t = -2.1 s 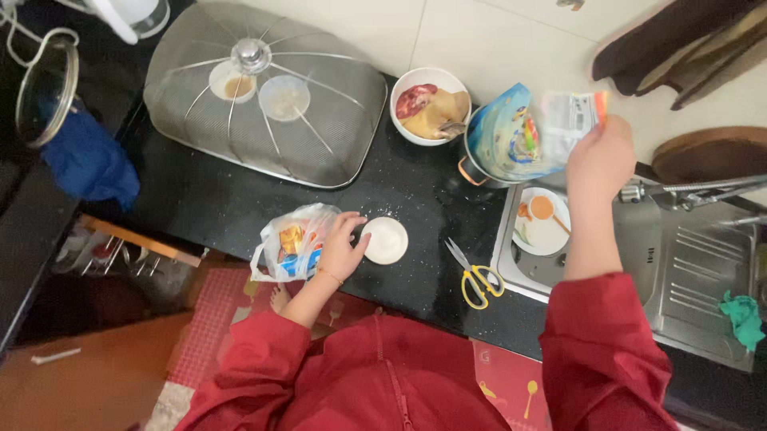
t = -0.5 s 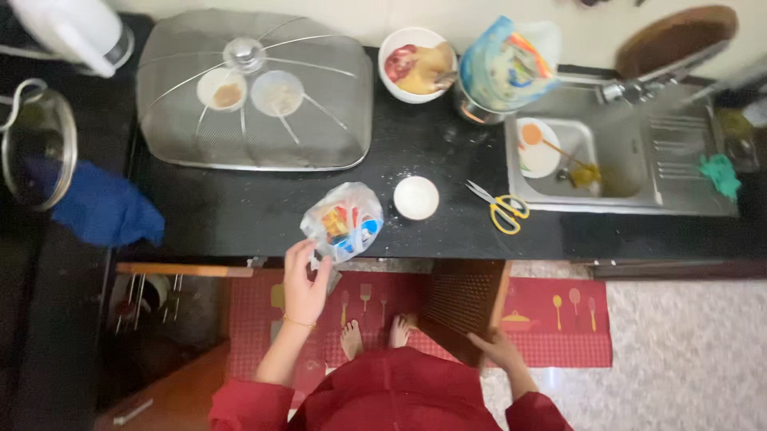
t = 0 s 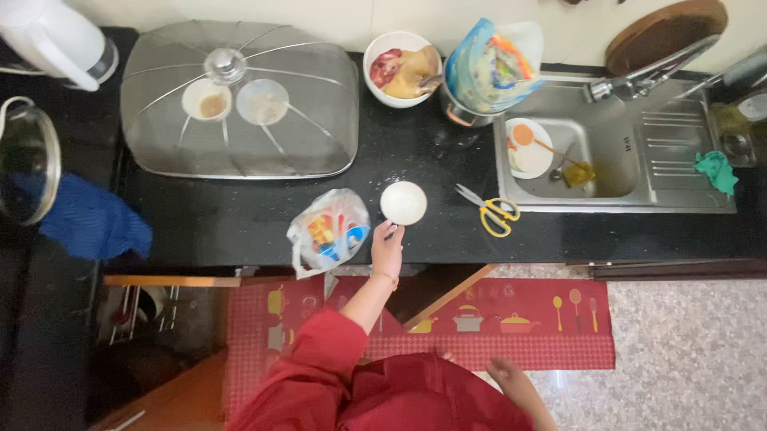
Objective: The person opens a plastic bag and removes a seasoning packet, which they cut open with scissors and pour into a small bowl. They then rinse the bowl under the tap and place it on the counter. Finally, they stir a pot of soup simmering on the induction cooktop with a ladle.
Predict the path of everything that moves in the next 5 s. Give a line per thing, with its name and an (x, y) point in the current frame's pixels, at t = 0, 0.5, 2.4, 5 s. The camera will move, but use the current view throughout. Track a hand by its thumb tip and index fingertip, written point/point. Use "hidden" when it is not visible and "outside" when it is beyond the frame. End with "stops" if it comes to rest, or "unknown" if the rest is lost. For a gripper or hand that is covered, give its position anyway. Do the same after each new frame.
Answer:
left hand: (402, 226)/(393, 223) (513, 217)/(510, 227) (566, 96)/(551, 99) (404, 212)/(386, 225)
right hand: (480, 366)/(486, 360) (624, 318)/(620, 316) (565, 114)/(554, 110) unknown

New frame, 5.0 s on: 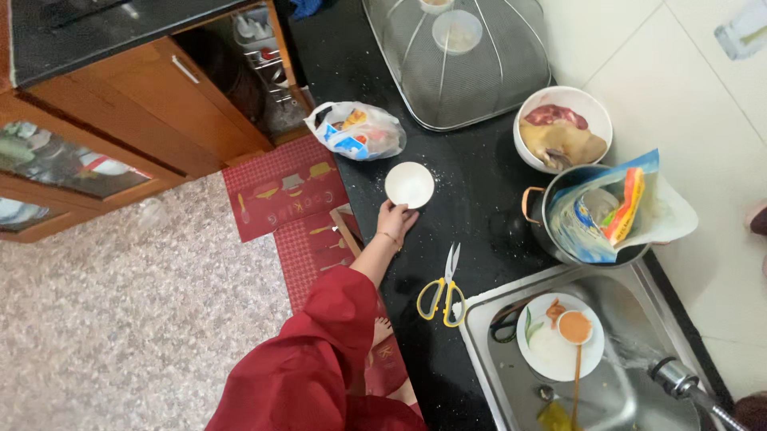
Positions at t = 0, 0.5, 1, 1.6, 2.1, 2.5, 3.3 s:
small white bowl: (410, 186) (487, 261) (596, 337) (613, 336) (617, 332) (597, 347) (380, 275)
left hand: (410, 201)/(395, 197) (458, 274)/(460, 258) (580, 339)/(568, 318) (598, 337)/(588, 319) (603, 335)/(595, 316) (585, 356)/(576, 340) (356, 289)/(360, 275)

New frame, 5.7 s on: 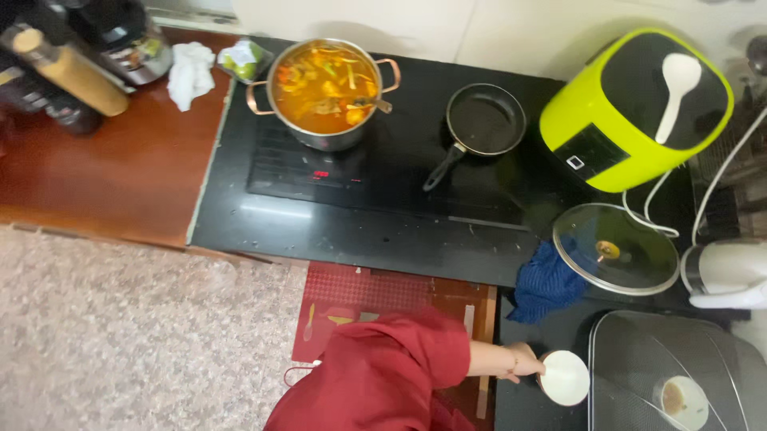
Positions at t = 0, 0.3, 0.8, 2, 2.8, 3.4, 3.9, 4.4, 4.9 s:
white and blue plastic bag: outside outside outside outside outside outside outside (527, 409) outside
small white bowl: (563, 377) (579, 390) stops
left hand: (548, 380)/(538, 371) (558, 399)/(536, 411) outside outside outside outside outside (500, 379)/(493, 380) outside

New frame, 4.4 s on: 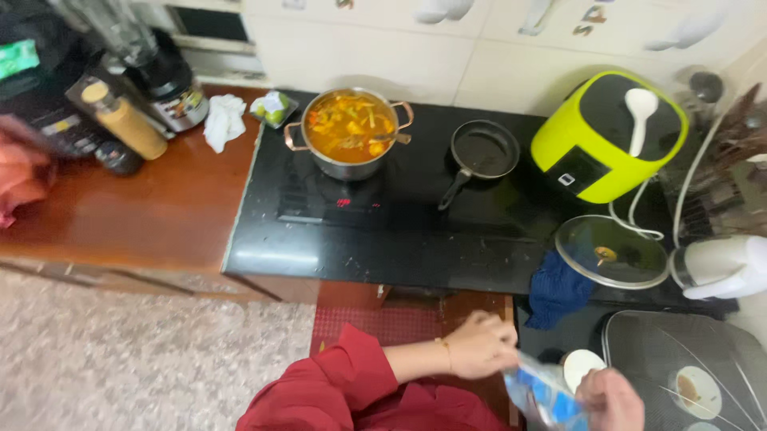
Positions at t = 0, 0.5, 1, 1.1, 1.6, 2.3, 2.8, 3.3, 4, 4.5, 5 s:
white and blue plastic bag: (543, 395) outside outside outside hidden hidden hidden hidden outside outside outside
left hand: (519, 368)/(511, 371) outside outside outside outside outside outside outside outside outside outside
right hand: (589, 388)/(592, 409) outside outside outside outside unknown

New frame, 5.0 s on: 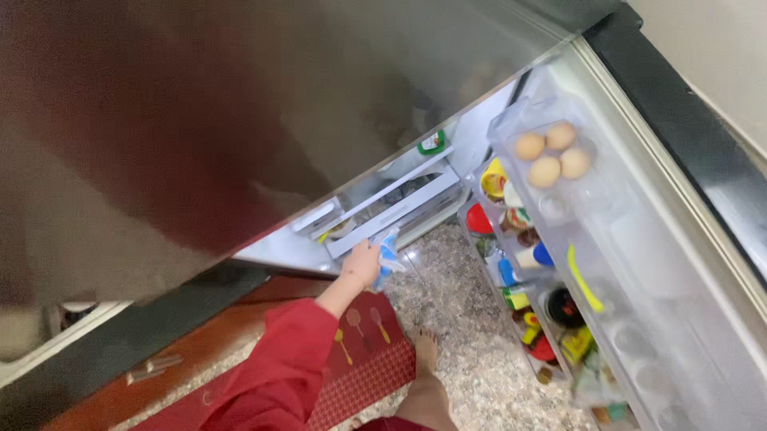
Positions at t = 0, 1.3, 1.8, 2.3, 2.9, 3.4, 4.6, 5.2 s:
white and blue plastic bag: (383, 257) (346, 193) hidden hidden hidden hidden hidden hidden
left hand: (380, 267)/(376, 259) (292, 426)/(302, 407) outside outside outside outside outside outside

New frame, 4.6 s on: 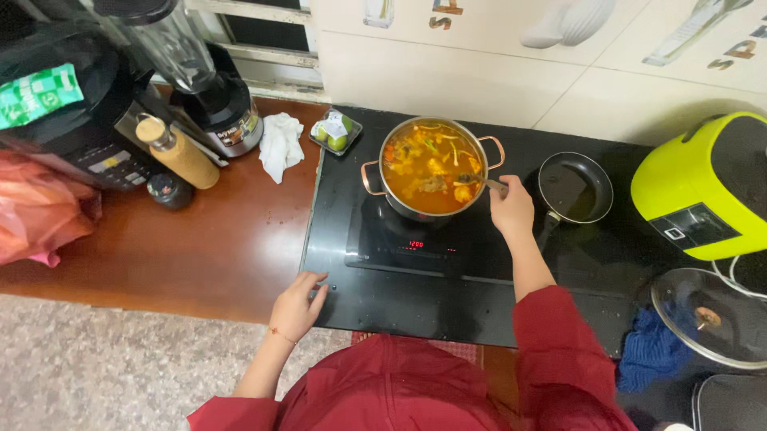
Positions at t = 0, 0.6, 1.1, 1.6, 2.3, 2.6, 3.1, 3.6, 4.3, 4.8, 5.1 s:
metal soup ladle: (477, 181) (467, 180) (473, 165) (471, 149) (438, 152) (418, 173) (407, 184) stops
left hand: (327, 295)/(329, 284) (330, 284)/(334, 276) (335, 281)/(338, 275) (345, 278)/(347, 272) (337, 281)/(340, 275) (341, 278)/(343, 273) stops
right hand: (490, 194)/(497, 185) (476, 173)/(471, 175) (492, 172)/(483, 173) (480, 179)/(479, 172) (481, 164)/(468, 166) (463, 192)/(452, 192) (434, 220)/(429, 215) (446, 218)/(438, 219) (453, 221)/(442, 222) (452, 225)/(441, 225) (445, 224)/(439, 222)

